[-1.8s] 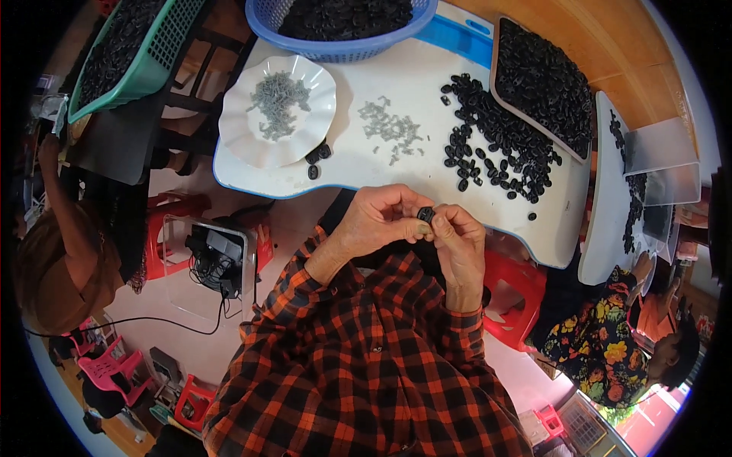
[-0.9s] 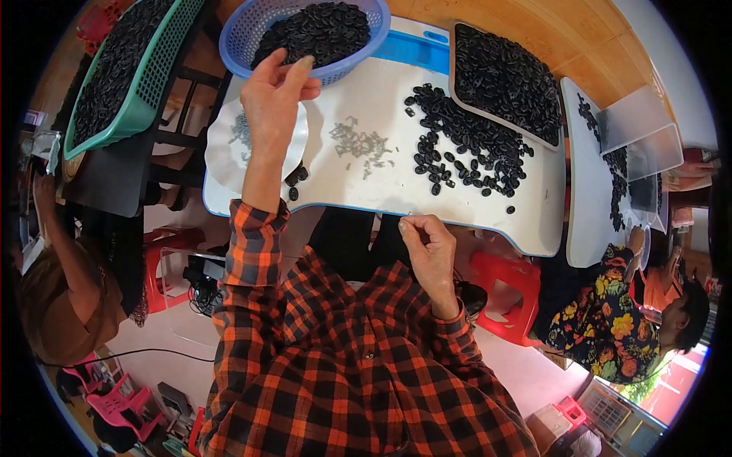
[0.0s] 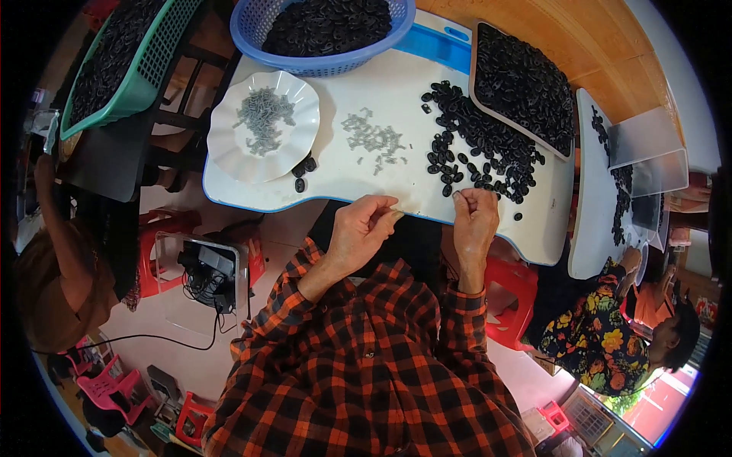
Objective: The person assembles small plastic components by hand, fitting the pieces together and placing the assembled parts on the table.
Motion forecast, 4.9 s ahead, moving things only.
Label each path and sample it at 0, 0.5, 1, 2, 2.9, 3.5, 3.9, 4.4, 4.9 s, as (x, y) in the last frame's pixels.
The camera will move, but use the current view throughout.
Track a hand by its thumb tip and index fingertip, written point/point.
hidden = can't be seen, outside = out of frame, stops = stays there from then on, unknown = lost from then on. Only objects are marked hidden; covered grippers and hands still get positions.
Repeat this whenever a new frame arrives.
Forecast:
small black plastic plunger: hidden (433, 211) (408, 219) (394, 215) (399, 217) (390, 222) (405, 216) stops
left hand: (395, 216)/(395, 203) (404, 220)/(406, 217) (401, 216)/(405, 217) (391, 210)/(394, 219) (390, 217)/(393, 221) (382, 215)/(385, 224) (383, 201)/(383, 203) (371, 178)/(368, 173) (362, 177)/(372, 159)
right hand: (461, 195)/(465, 194) (441, 215)/(442, 211) (414, 224)/(418, 213) (401, 225)/(403, 216) (406, 226)/(406, 215) (395, 229)/(394, 222) (408, 223)/(412, 217) stops

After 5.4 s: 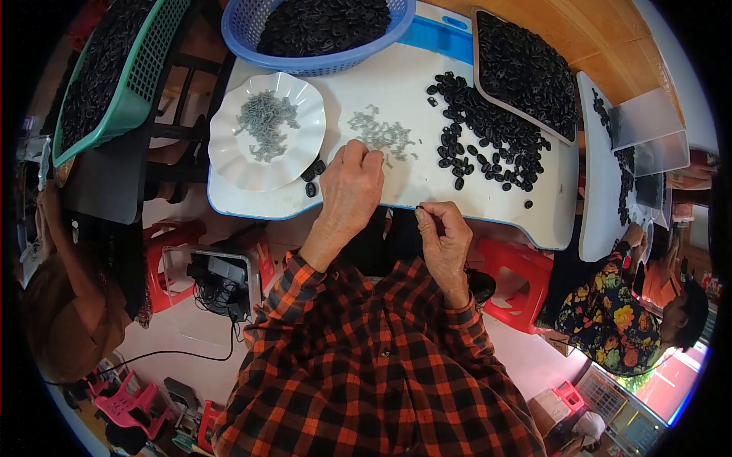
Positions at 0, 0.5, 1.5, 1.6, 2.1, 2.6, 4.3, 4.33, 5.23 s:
small black plastic plunger: (419, 207) (421, 205) (420, 205) (420, 206) (438, 202) (438, 203) (432, 208) stops
left hand: (377, 165)/(378, 156) (382, 165)/(386, 157) (386, 168)/(393, 159) (386, 168)/(393, 158) (416, 207)/(416, 204) (428, 221)/(434, 215) (413, 201)/(423, 208) (413, 201)/(423, 208) (419, 206)/(421, 212)
right hand: (422, 214)/(426, 209) (423, 213)/(429, 208) (423, 212)/(429, 207) (423, 212)/(428, 207) (438, 206)/(443, 203) (440, 207)/(443, 204) (438, 217)/(436, 207) stops

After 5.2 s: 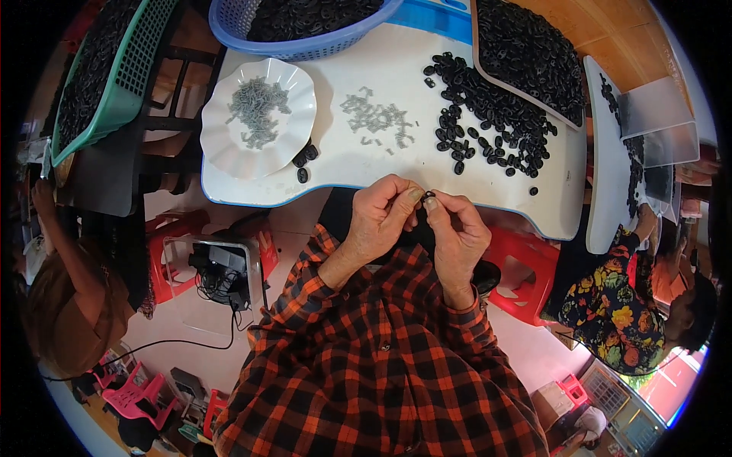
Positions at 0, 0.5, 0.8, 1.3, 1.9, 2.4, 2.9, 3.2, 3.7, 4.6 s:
small black plastic plunger: (429, 195) (430, 193) (430, 193) (431, 195) (434, 196) (466, 193) (474, 193) (475, 193) (472, 195) (448, 205)
black oval plastic shell: (459, 168) (459, 168) (459, 168) (459, 168) (459, 168) (459, 168) (464, 167) (465, 172) (456, 185) (432, 198)
small metal spring: (423, 195) (425, 195) (426, 196) hidden hidden (461, 199) (468, 199) (468, 199) (464, 200) (441, 202)
left hand: (416, 191)/(419, 198) (417, 192)/(423, 195) (418, 192)/(421, 193) (422, 195)/(423, 198) (425, 196)/(424, 197) (442, 182)/(440, 181) (460, 178)/(453, 166) (460, 177)/(458, 167) (451, 193)/(459, 170) (428, 209)/(437, 185)
right hand: (432, 203)/(435, 195) (435, 202)/(436, 194) (437, 202)/(437, 195) (437, 203)/(437, 195) (436, 202)/(436, 197) (466, 197)/(465, 195) (473, 200)/(472, 195) (474, 199)/(474, 196) (472, 201)/(472, 195) (451, 213)/(454, 203)

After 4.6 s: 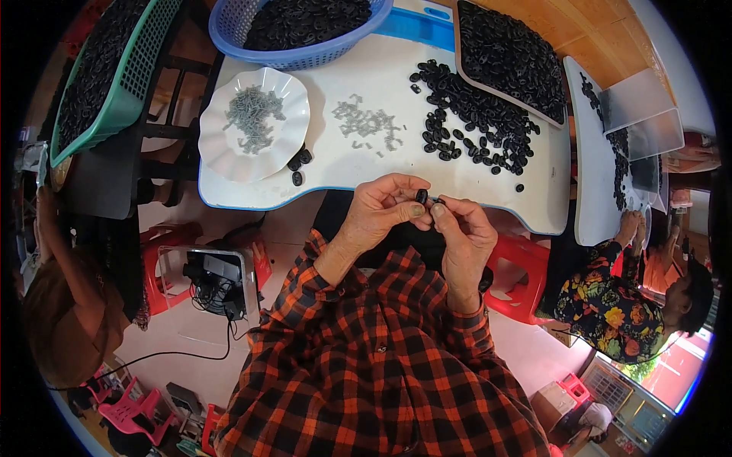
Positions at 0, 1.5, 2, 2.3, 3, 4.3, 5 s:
small black plastic plunger: (437, 202) (427, 205) (425, 206) (420, 207) (419, 214) (421, 212) (414, 212)
black oval plastic shell: (421, 197) (418, 204) (418, 205) (413, 206) (413, 213) (416, 212) (409, 213)
left hand: (418, 207)/(425, 185) (419, 215)/(422, 196) (416, 215)/(422, 197) (412, 215)/(418, 198) (409, 225)/(416, 206) stops
right hand: (440, 210)/(442, 201) (430, 212)/(430, 203) (430, 211)/(428, 203) (426, 212)/(422, 204) (422, 218)/(421, 215) (423, 216)/(420, 218) (421, 212)/(418, 215)

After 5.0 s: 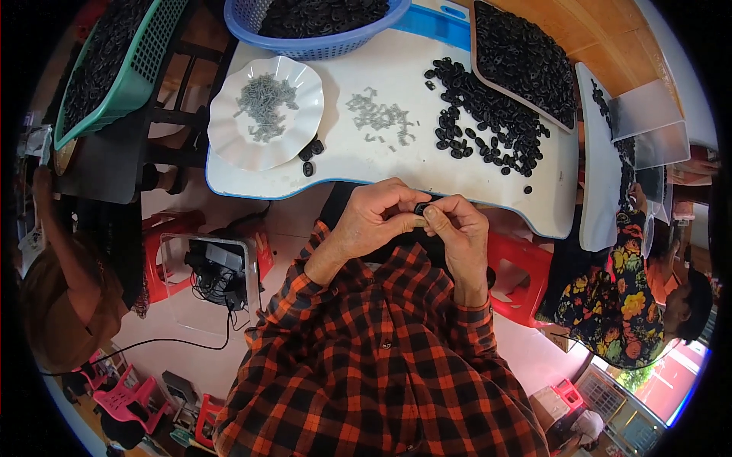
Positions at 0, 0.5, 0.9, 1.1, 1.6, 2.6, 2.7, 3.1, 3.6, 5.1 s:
black oval plastic shell: (421, 209) (419, 217) (431, 220) (447, 224) (452, 231) (443, 235) (442, 234) (433, 235) (405, 166) hidden
left hand: (420, 220)/(428, 198) (421, 228)/(426, 208) (433, 230)/(435, 211) (444, 235)/(449, 216) (450, 241)/(457, 222) (440, 247)/(447, 224) (439, 247)/(446, 223) (434, 247)/(440, 227) (409, 179)/(411, 159) (398, 189)/(396, 177)
right hand: (433, 208)/(430, 211) (429, 214)/(427, 214) (442, 219)/(441, 221) (459, 225)/(456, 227) (468, 233)/(462, 234) (464, 236)/(454, 233) (460, 237)/(451, 234) (444, 234)/(442, 240) (433, 208)/(430, 213) (460, 149)/(465, 145)

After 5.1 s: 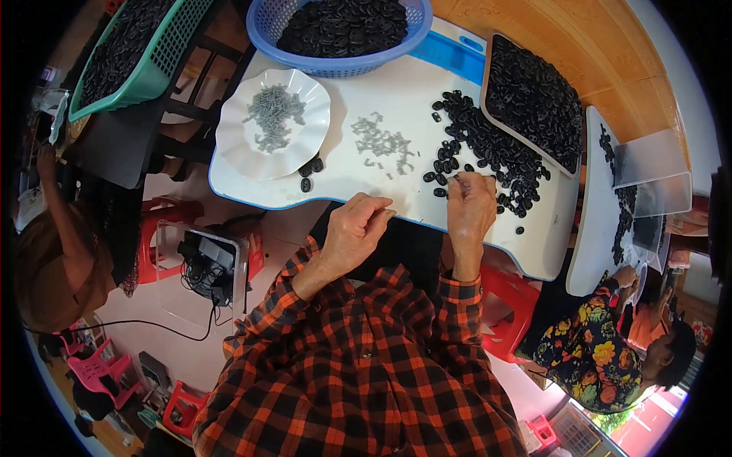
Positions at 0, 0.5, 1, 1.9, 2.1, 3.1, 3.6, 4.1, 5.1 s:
small black plastic plunger: hidden (423, 199) (401, 211) stops
left hand: (390, 214)/(390, 203) (391, 211)/(393, 205) (392, 210)/(396, 212) (391, 214)/(398, 219) (396, 216)/(401, 215) (368, 179)/(376, 165) (372, 182)/(382, 168) (362, 179)/(368, 170) (357, 178)/(366, 166)
right hand: (456, 182)/(462, 178) (431, 204)/(430, 194) (410, 218)/(408, 207) (408, 220)/(411, 216) (410, 218)/(414, 217) (407, 215)/(407, 213) stops

